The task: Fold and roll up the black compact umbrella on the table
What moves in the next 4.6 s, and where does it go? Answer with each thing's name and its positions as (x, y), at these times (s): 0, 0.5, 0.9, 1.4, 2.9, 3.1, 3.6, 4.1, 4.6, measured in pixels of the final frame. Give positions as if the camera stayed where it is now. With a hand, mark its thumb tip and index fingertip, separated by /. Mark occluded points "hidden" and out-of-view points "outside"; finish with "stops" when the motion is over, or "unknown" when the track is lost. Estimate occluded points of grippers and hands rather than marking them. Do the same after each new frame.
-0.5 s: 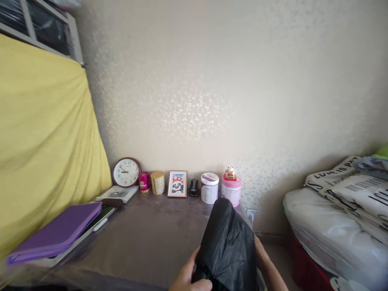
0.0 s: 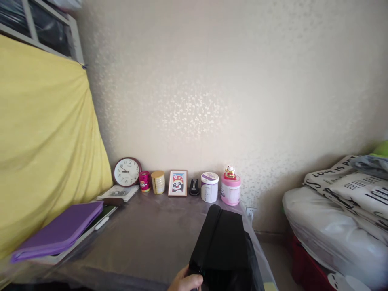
black compact umbrella: (223, 251) (221, 257) (223, 261) (222, 258) (218, 255) stops

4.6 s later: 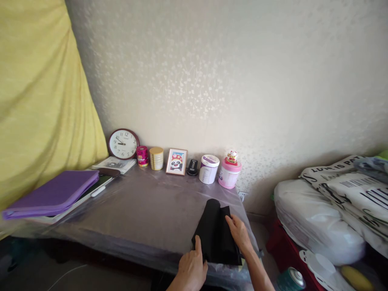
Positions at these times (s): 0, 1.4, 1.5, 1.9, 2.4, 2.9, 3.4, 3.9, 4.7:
left hand: (203, 262)/(197, 237) (209, 262)/(208, 233) (210, 263)/(207, 234) (206, 263)/(206, 234) (199, 267)/(203, 231) (198, 264)/(203, 231) (198, 266)/(201, 232) (198, 264)/(202, 234) (200, 266)/(206, 234)
right hand: (227, 216)/(225, 220) (203, 215)/(199, 217) (203, 217)/(199, 218) (208, 214)/(203, 211) (217, 200)/(214, 198) (235, 228)/(232, 231) (223, 218)/(220, 217) (207, 213)/(206, 211) (203, 218)/(200, 223)

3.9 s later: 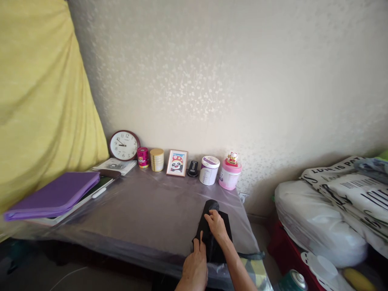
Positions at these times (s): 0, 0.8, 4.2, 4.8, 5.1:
left hand: (199, 266)/(203, 236) (201, 268)/(206, 235) (208, 260)/(195, 236) (206, 261)/(195, 237) (206, 264)/(195, 237)
right hand: (207, 214)/(207, 213) (203, 219)/(200, 225) (236, 222)/(230, 223) (219, 214)/(217, 212) (205, 212)/(206, 209)

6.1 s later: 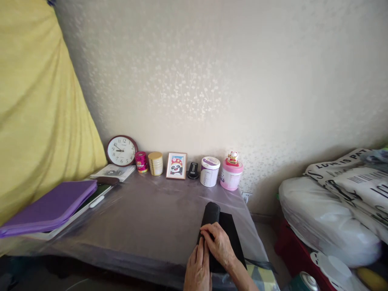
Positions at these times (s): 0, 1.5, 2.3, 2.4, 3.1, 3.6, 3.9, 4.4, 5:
right hand: (206, 230)/(201, 231) (230, 233)/(231, 229) (206, 224)/(205, 221) (204, 226)/(203, 226) (206, 237)/(199, 235) (206, 207)/(202, 209) (225, 205)/(222, 204) (233, 226)/(229, 227) (221, 228)/(221, 223)

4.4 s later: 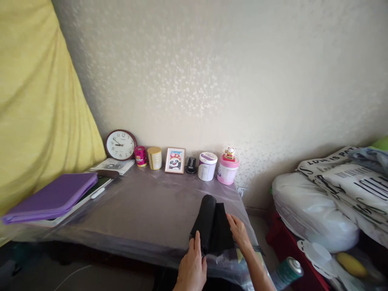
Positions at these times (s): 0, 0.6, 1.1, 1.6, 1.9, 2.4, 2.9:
right hand: (228, 215)/(224, 217) (217, 217)/(217, 213) (206, 214)/(207, 209) (200, 218)/(198, 216) (202, 223)/(197, 222) (203, 203)/(198, 203) (228, 204)/(224, 207)

